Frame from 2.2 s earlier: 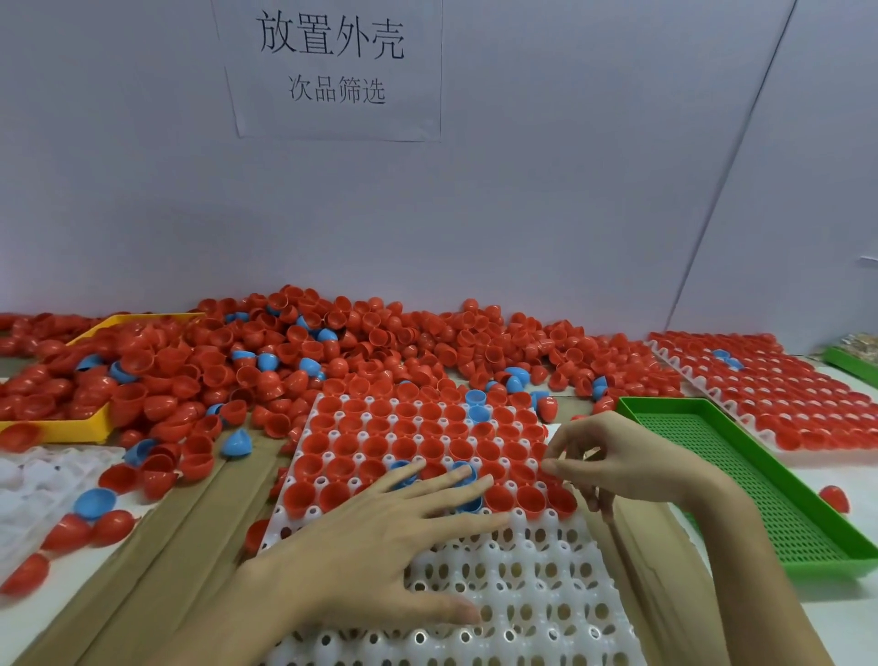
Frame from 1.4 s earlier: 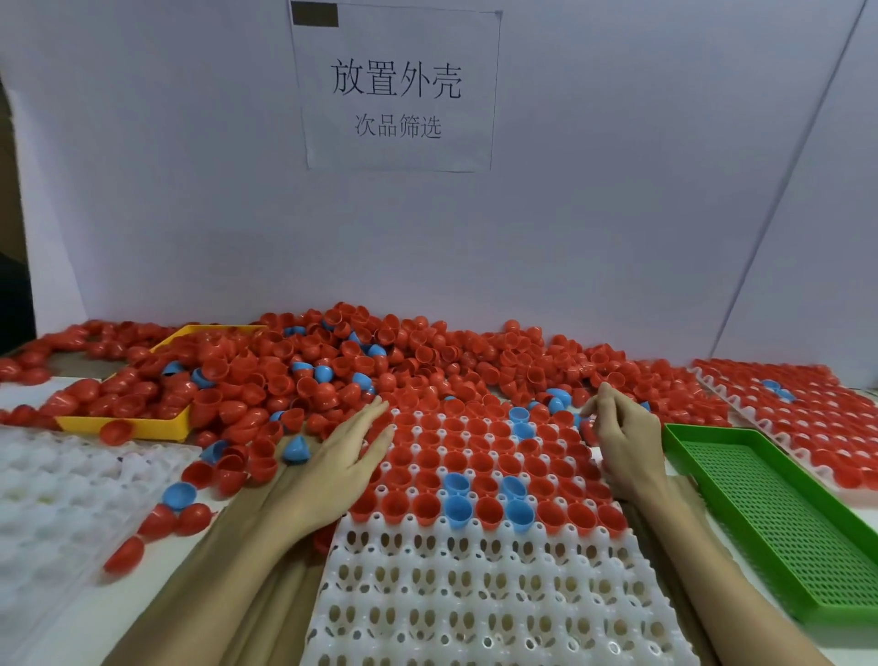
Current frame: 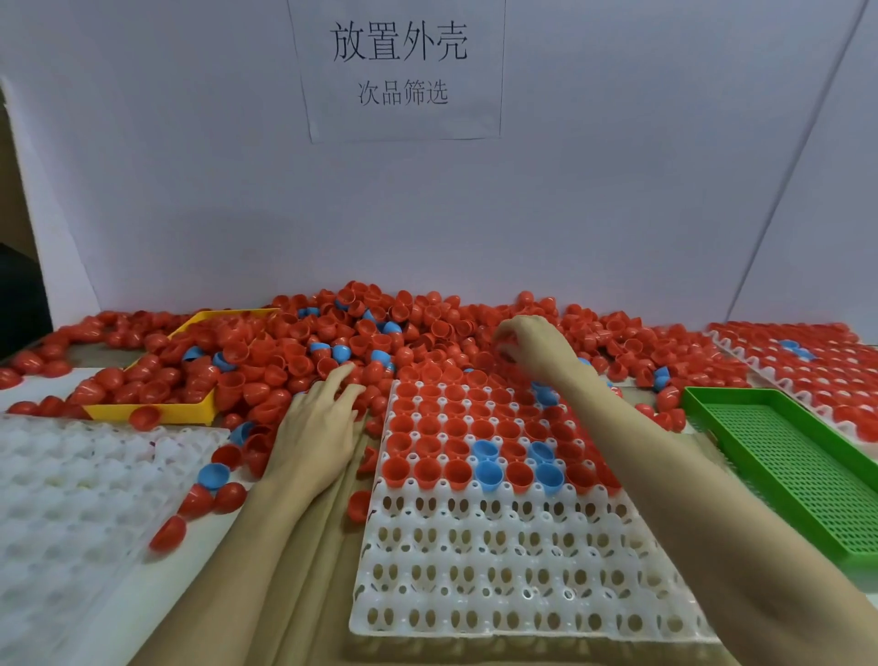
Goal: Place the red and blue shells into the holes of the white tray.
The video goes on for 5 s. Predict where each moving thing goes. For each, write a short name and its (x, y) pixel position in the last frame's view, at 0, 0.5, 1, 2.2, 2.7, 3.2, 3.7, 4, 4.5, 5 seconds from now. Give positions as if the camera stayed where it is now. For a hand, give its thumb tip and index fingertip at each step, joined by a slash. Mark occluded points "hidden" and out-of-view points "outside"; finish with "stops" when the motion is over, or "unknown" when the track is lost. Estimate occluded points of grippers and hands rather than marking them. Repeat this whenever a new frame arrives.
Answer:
red plastic shell: hidden (509, 388) (479, 422) (394, 496) stops
red plastic shell: hidden hidden hidden hidden hidden (502, 346) (477, 423) (480, 447) (481, 439) (434, 407)
red plastic shell: hidden hidden hidden hidden hidden hidden (504, 415) (508, 423) (511, 423) (425, 373)
left hand: (351, 411)/(359, 386) (426, 384)/(430, 362) (481, 434)/(476, 412) (401, 418)/(397, 428) (390, 411)/(389, 411) (383, 399)/(383, 398) (502, 429)/(497, 394) (484, 427)/(488, 426) (502, 434)/(501, 394) (426, 376)/(432, 358)
right hand: (510, 342)/(499, 337) (527, 387)/(519, 378) (494, 438)/(484, 419) (601, 382)/(585, 377) (543, 361)/(523, 345) (513, 347)/(522, 357) (504, 435)/(515, 412) (502, 443)/(501, 406) (502, 440)/(497, 420) (542, 399)/(535, 395)

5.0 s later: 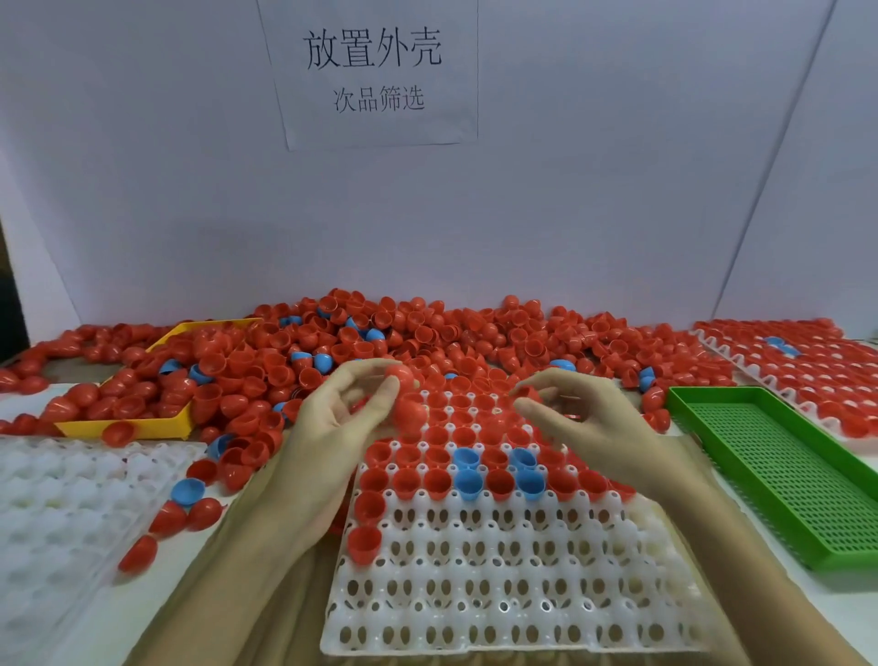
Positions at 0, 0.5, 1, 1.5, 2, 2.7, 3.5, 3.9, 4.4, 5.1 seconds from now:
red plastic shell: (409, 415) (436, 429) (407, 439) (428, 505) (402, 546) stops
red plastic shell: (398, 380) hidden hidden hidden hidden (405, 509) stops
left hand: (397, 383)/(404, 365) (436, 447)/(419, 421) (434, 451)/(419, 412) (384, 405)/(378, 393) (388, 438)/(382, 414) (342, 420)/(337, 425) (367, 453)/(361, 445) (293, 379)/(289, 378) (327, 339)/(335, 310) (357, 353)/(363, 344)
right hand: (518, 404)/(513, 399) (554, 334)/(575, 327) (414, 428)/(421, 426) (427, 491)/(434, 482) (393, 526)/(394, 509) (617, 365)/(595, 378) stops

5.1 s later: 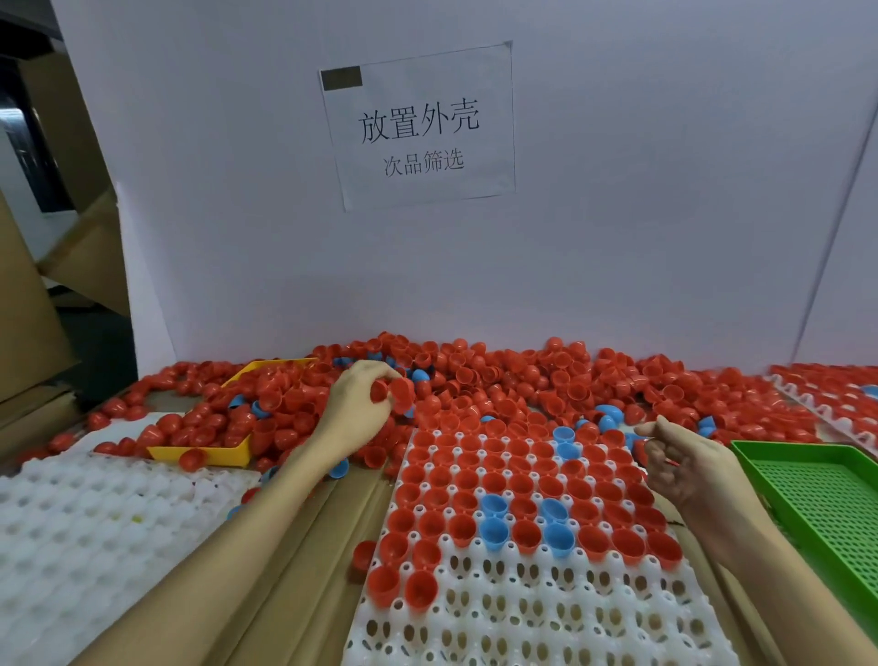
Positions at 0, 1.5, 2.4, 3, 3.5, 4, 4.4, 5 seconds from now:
red plastic shell: (399, 394) (476, 498) (458, 598) stops
red plastic shell: (379, 391) hidden (460, 563) stops
red plastic shell: hidden hidden hidden hidden hidden (512, 422) (506, 491) (489, 573)
left hand: (394, 395)/(400, 386) (472, 493)/(482, 476) (461, 579)/(463, 571) (401, 454)/(395, 479) (411, 465)/(406, 479) (423, 464)/(427, 460) (485, 513)/(485, 507) (491, 555)/(487, 542)
right hand: (654, 419)/(631, 431) (528, 487)/(504, 456) (587, 452)/(564, 440) (591, 435)/(572, 428) (567, 423)/(549, 408) (531, 417)/(520, 407) (520, 491)/(493, 469) (537, 466)/(515, 480)

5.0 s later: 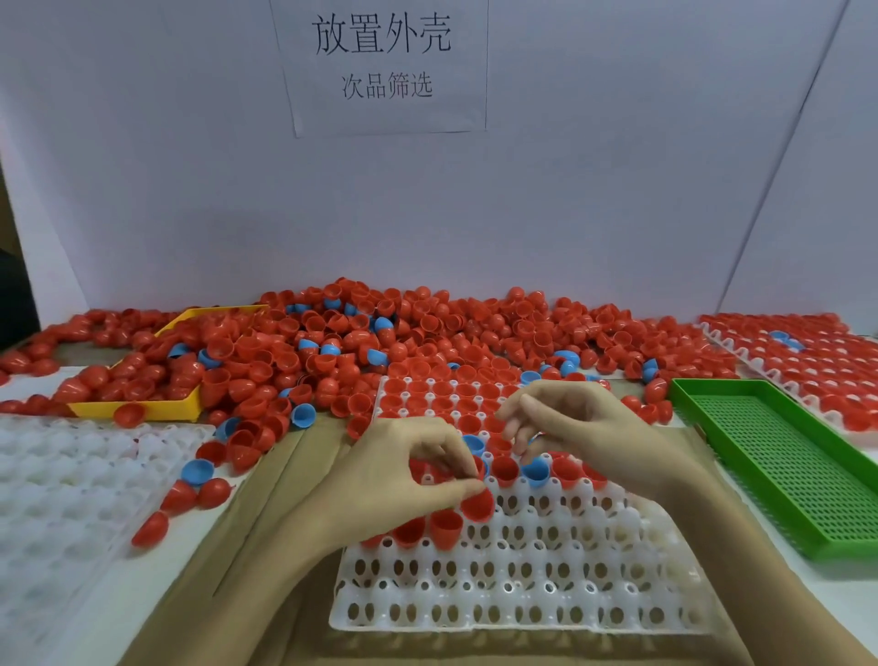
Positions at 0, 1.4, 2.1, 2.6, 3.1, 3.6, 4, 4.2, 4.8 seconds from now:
red plastic shell: (409, 530) (353, 376) hidden hidden hidden hidden hidden hidden hidden
red plastic shell: (477, 503) (482, 528) stops
red plastic shell: hidden hidden hidden (370, 386) (450, 417) (407, 462) (408, 529) stops
red plastic shell: hidden hidden hidden hidden (482, 437) (398, 497) (403, 494) (405, 493) (412, 488)
left hand: (480, 486)/(476, 474) (333, 372)/(338, 372) (340, 392)/(345, 377) (385, 390)/(392, 379) (457, 430)/(444, 422) (408, 481)/(411, 470) (421, 514)/(410, 502) (426, 515)/(413, 498) (411, 514)/(362, 488)
right hand: (520, 402)/(498, 416) (571, 383)/(544, 396) (569, 382)/(544, 394) (565, 384)/(540, 396) (487, 459)/(471, 418) (523, 410)/(505, 395) (578, 386)/(556, 388) (584, 388)/(564, 388) (513, 360)/(490, 355)

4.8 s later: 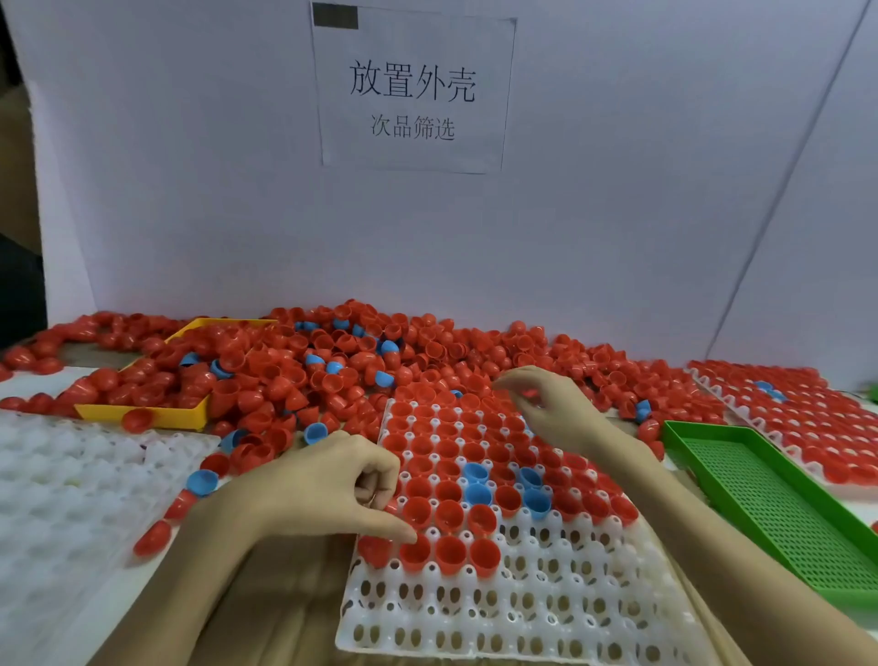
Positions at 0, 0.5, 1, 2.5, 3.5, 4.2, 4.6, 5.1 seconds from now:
red plastic shell: hidden hidden (545, 398) (521, 559) stops
blue plastic shell: hidden hidden hidden hidden hidden (587, 399) (544, 411) (499, 446)
left hand: (418, 536)/(369, 508) (413, 505)/(349, 519) (384, 522)/(342, 539) (531, 549)/(527, 542) (394, 424)/(393, 426) (394, 419)/(389, 428) (445, 442)/(448, 434) (501, 479)/(512, 452)
right hand: (516, 391)/(494, 384) (496, 369)/(489, 367) (573, 399)/(556, 388) (580, 412)/(555, 415) (639, 404)/(623, 388) (600, 410)/(604, 393) (556, 426)/(547, 391) (517, 456)/(500, 438)

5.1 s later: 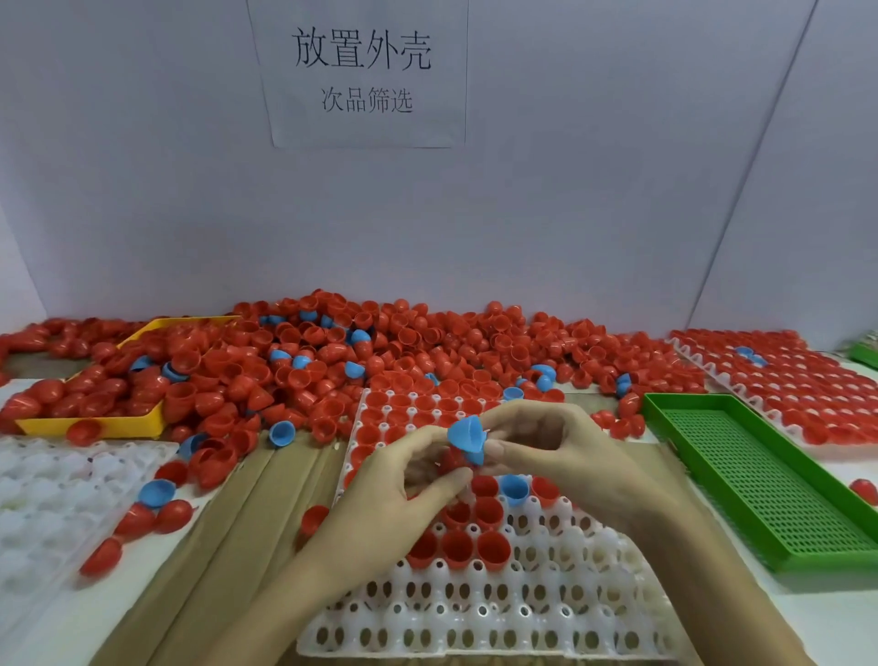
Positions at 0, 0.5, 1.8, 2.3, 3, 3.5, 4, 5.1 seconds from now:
blue plastic shell: (466, 435) (468, 451) (531, 551) stops
blue plastic shell: (475, 453) (479, 484) hidden (523, 516) stops
red plastic shell: hidden hidden hidden hidden hidden (566, 417) (557, 439) (550, 508)
left hand: (469, 469)/(480, 441) (462, 466)/(470, 434) (469, 539)/(498, 492) (388, 431)/(401, 425) (371, 429)/(373, 440) (408, 454)/(409, 454) (405, 456)/(404, 461) (404, 454)/(403, 459)
right hand: (485, 445)/(468, 427) (485, 465)/(468, 444) (513, 523)/(514, 509) (524, 391)/(508, 388) (486, 330)/(490, 373) (569, 419)/(556, 417) (562, 436)/(563, 416) (582, 508)/(547, 501)

